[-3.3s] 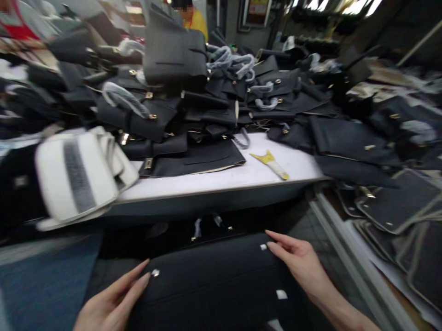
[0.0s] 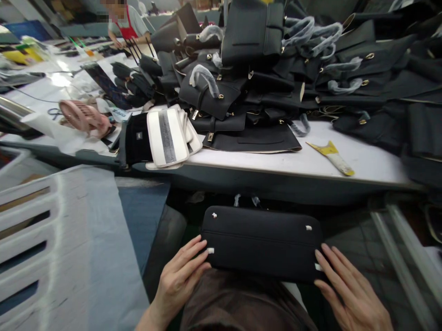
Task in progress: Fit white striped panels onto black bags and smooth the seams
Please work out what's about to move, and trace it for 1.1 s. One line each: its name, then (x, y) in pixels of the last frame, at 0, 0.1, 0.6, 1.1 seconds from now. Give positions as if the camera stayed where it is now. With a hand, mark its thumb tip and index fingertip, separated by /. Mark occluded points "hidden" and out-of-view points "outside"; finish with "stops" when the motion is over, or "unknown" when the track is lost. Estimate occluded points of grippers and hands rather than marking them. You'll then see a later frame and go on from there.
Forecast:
left hand: (204, 264)/(211, 255) (204, 264)/(211, 255) (203, 264)/(209, 256) (227, 236)/(224, 240)
right hand: (321, 283)/(320, 256) (322, 283)/(321, 257) (321, 279)/(321, 254) (292, 238)/(294, 227)

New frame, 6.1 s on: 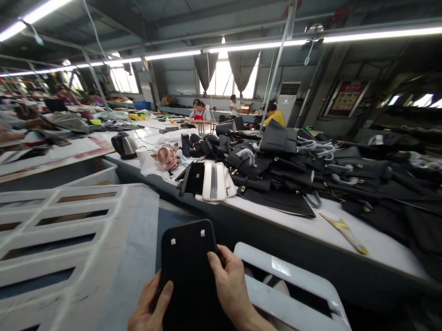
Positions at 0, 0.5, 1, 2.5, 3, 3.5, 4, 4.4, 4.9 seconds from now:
black bag with studded base panel: (190, 276) (207, 278) (214, 286) (208, 279) (210, 284) (223, 282) (222, 280) stops
right hand: (211, 252)/(206, 249) (226, 248)/(225, 255) (233, 250)/(229, 243) (221, 246)/(219, 246) (219, 248)/(216, 250) (226, 310)/(232, 329) (239, 265)/(248, 266) (240, 269)/(249, 272) (239, 255)/(240, 258)

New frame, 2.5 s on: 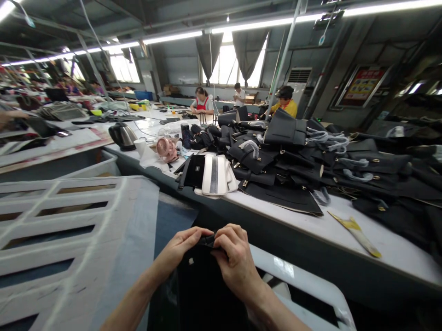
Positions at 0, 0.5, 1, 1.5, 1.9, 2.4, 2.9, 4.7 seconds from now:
black bag with studded base panel: (202, 287) (203, 292) (218, 293) (217, 289) (216, 289) (214, 286) (215, 284) (159, 292)
left hand: (201, 232)/(211, 236) (213, 245)/(219, 236) (219, 253)/(229, 244) (196, 236)/(214, 235) (212, 250)/(212, 238) (213, 247)/(210, 236) (216, 243)/(213, 235) (93, 317)/(102, 296)
right hand: (217, 249)/(214, 250) (215, 250)/(212, 253) (219, 330)/outside (237, 271)/(247, 272) (238, 275)/(248, 280) (238, 259)/(239, 263) (235, 242)/(237, 255) (228, 263)/(226, 242)

